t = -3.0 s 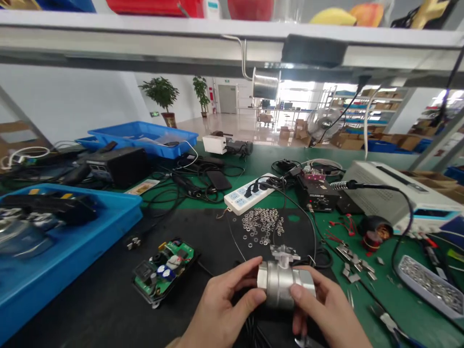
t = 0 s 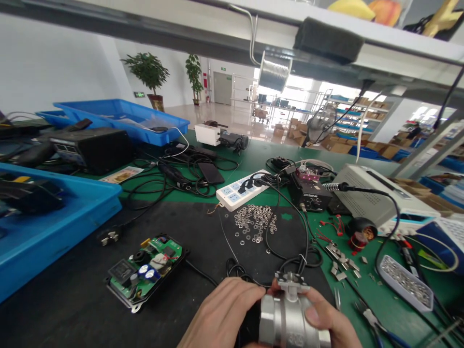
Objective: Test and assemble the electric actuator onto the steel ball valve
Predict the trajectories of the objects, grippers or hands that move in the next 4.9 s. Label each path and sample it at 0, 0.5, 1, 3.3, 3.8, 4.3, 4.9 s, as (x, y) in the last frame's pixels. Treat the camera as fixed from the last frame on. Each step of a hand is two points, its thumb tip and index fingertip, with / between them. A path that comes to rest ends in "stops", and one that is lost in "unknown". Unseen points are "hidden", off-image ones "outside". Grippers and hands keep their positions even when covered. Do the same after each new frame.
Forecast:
steel ball valve: (291, 319) (291, 320) (291, 321) (308, 335) (287, 339) (286, 342) (284, 344)
small metal stem sleeve: hidden hidden hidden hidden hidden (338, 266) (310, 302)
right hand: (310, 315)/(277, 291) (309, 323)/(275, 297) (309, 325)/(278, 299) outside/(295, 339) outside/(270, 314) (335, 266)/(343, 273) (311, 310)/(318, 302)

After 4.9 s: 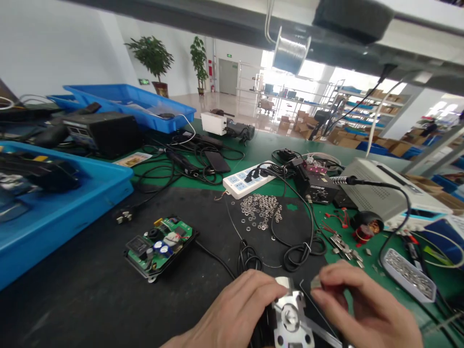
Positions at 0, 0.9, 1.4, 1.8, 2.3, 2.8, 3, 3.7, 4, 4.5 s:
steel ball valve: (290, 317) (285, 311) (288, 314) (289, 317) (290, 315) (294, 323) (293, 327) (295, 333) (298, 335) (314, 323)
black electric actuator with green circuit board and cord: (161, 246) (161, 246) (161, 246) (161, 246) (161, 246) (161, 246) (161, 246) (162, 247) (166, 243) (151, 256)
small metal stem sleeve: (316, 282) (305, 303) (298, 316) (301, 319) (293, 316) (296, 317) (295, 320) (296, 317) (298, 315) (316, 291)
left hand: outside/(289, 298) outside/(297, 291) outside/(302, 293) outside/(301, 292) outside/(301, 292) outside/(301, 297) outside/(298, 296) (159, 273)/(160, 207) (167, 271)/(162, 207) (132, 304)/(167, 214)

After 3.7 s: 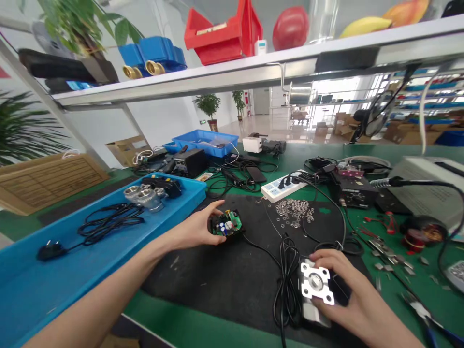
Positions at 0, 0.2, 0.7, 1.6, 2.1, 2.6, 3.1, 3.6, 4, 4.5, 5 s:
steel ball valve: (315, 290) (316, 289) (330, 285) (310, 283) (308, 283) (308, 282) (309, 278) stops
black electric actuator with green circuit board and cord: (226, 225) (228, 223) (222, 228) (226, 214) (248, 194) (244, 183) (268, 223) (289, 231) (290, 227) (291, 230) (295, 235)
small metal stem sleeve: (316, 280) (317, 277) (332, 263) (313, 273) hidden hidden hidden hidden hidden hidden hidden
left hand: (226, 237)/(224, 201) (230, 238)/(225, 202) (217, 249)/(228, 205) (223, 211)/(233, 208) (242, 191)/(252, 188) (225, 168)/(255, 178) (258, 214)/(273, 216) (286, 226)/(290, 217) (289, 223)/(294, 223) (289, 224)/(292, 223) (300, 239)/(290, 219)
right hand: (319, 293)/(313, 271) (320, 291)/(318, 271) (324, 270)/(331, 262) (309, 283)/(318, 278) (309, 286)/(311, 264) (313, 301)/(311, 261) (309, 308)/(311, 262) (305, 296)/(313, 258) (304, 292)/(312, 256) stops

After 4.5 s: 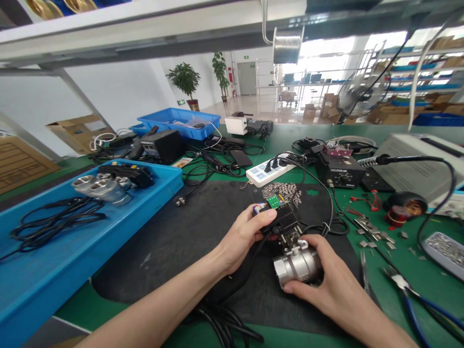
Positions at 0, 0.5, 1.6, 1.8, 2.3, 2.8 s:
black electric actuator with green circuit board and cord: (277, 217) (282, 223) (294, 275) (287, 270) (287, 292) (286, 275)
left hand: (274, 211)/(278, 210) (286, 228)/(276, 206) (283, 334)/(288, 227) (281, 336)/(290, 237) outside/(294, 250) outside/(295, 243)
right hand: (290, 279)/(299, 242) (292, 280)/(301, 243) (287, 291)/(288, 248) (284, 291)/(283, 251) (284, 293)/(278, 257) (274, 340)/(307, 228)

